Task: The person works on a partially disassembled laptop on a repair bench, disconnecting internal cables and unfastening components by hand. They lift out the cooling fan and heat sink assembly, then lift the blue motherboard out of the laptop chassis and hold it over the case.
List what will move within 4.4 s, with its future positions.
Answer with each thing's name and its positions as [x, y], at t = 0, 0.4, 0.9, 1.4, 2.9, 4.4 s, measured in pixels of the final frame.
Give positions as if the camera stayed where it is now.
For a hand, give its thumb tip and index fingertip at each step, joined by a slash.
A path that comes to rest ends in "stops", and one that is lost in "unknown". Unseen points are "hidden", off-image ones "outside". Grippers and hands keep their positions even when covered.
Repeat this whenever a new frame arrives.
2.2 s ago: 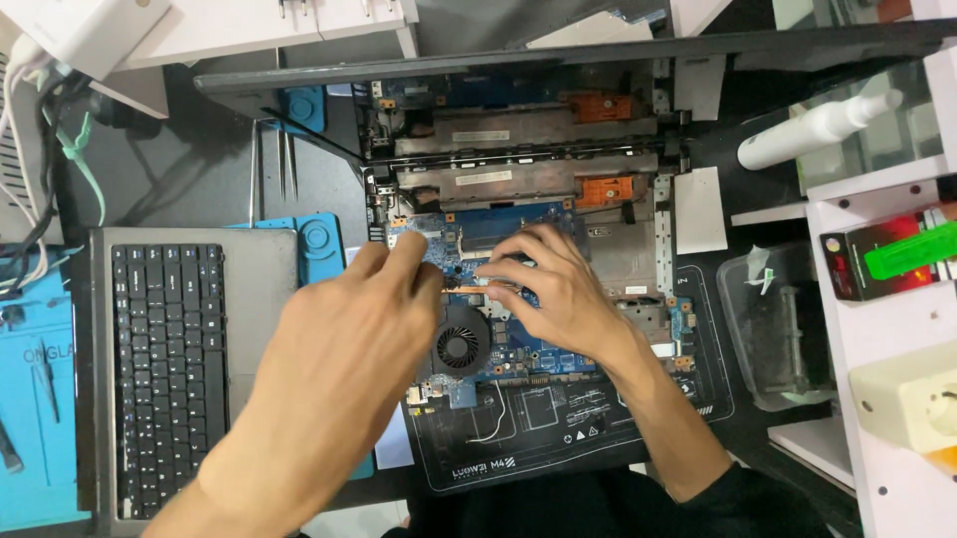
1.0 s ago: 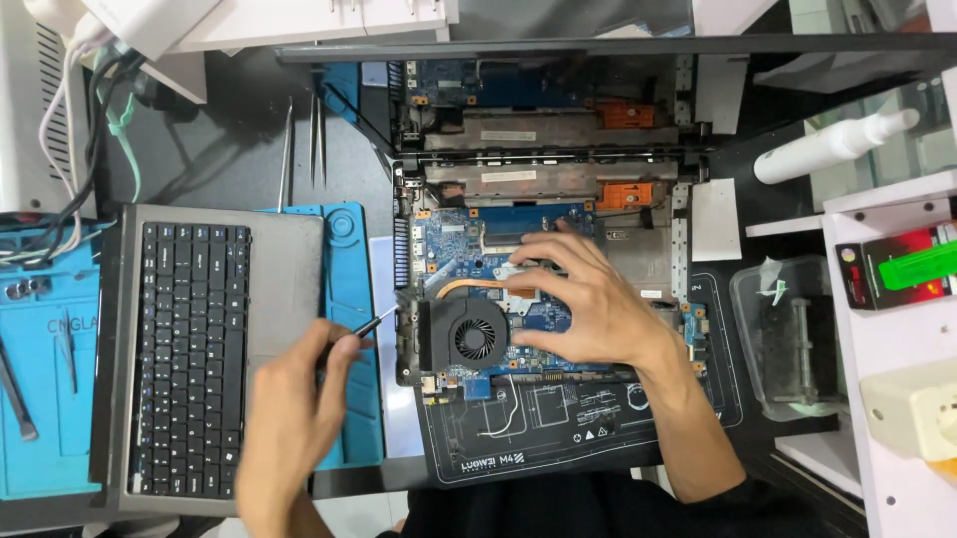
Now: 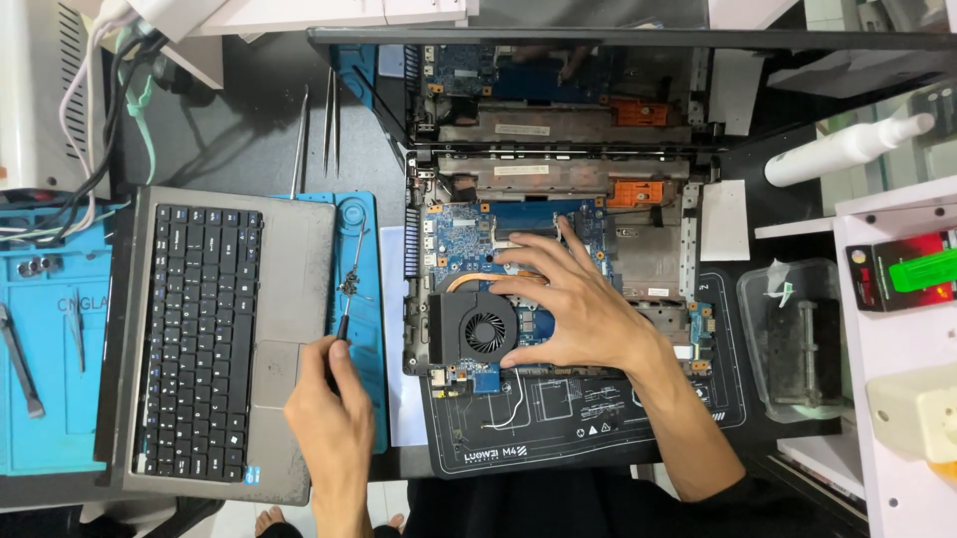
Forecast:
blue motherboard with cooling fan: [516, 290] [516, 290] [516, 290] [513, 286] [495, 289] [502, 272]
left hand: [338, 347]/[339, 345] [339, 369]/[327, 371] [404, 366]/[391, 349] [483, 381]/[414, 326] [446, 367]/[389, 305] [426, 175]/[433, 169]
right hand: [507, 376]/[495, 295] [622, 270]/[647, 232] [598, 298]/[617, 256] [596, 299]/[612, 250] [581, 308]/[593, 264] [576, 293]/[591, 252]

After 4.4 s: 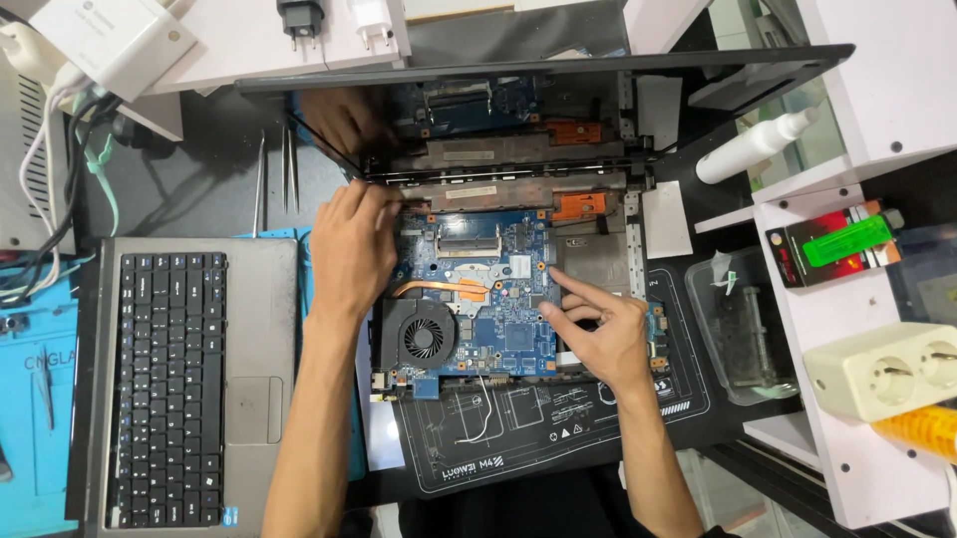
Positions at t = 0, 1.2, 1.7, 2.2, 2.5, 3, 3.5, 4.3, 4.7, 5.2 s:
blue motherboard with cooling fan: [470, 296] [467, 291] [466, 288] [468, 286] [466, 286] [468, 286] [460, 286] [388, 317] [489, 359] [508, 286]
left hand: [391, 211]/[397, 205] [439, 372]/[387, 328] [433, 370]/[379, 337] [443, 364]/[385, 330] [440, 364]/[380, 330] [423, 379]/[374, 344] [475, 366]/[482, 337] [299, 383]/[308, 366] [396, 366]/[398, 343] [416, 375]/[424, 365]
right hand: [546, 309]/[555, 269] [552, 316]/[563, 269] [551, 341]/[569, 264] [555, 303]/[563, 263] [551, 304]/[559, 264] [554, 312]/[563, 264] [566, 343]/[555, 268] [575, 316]/[545, 271] [565, 342]/[545, 317] [591, 319]/[576, 273]

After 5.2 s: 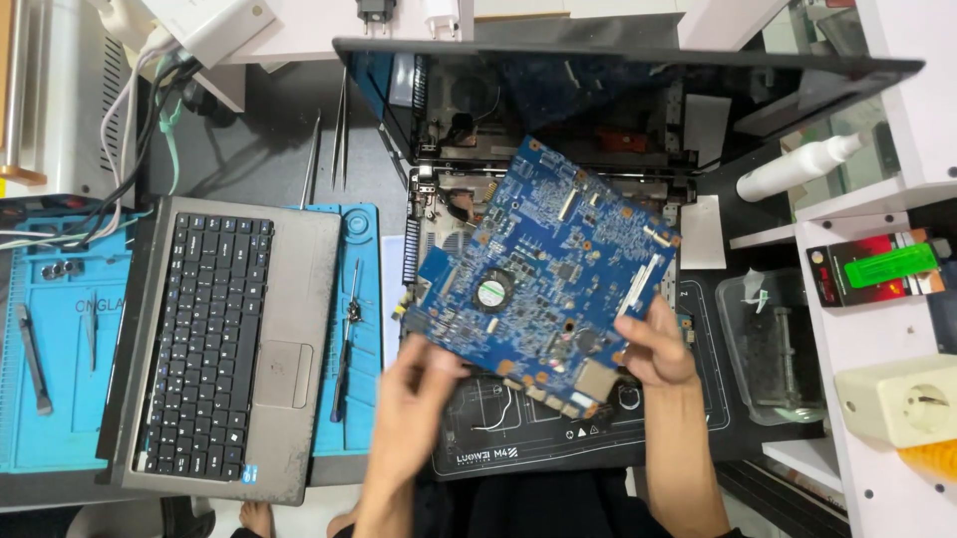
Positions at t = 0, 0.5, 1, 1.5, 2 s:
blue motherboard with cooling fan: [541, 279] [495, 368] [488, 317] stops
left hand: [444, 352]/[452, 346] [398, 329]/[420, 346] [399, 270]/[411, 285] [401, 265]/[409, 280] [409, 264]/[410, 281]
right hand: [621, 320]/[609, 275] [631, 303]/[585, 269] [563, 288]/[563, 269] [523, 232]/[531, 206] [472, 217]/[468, 195]

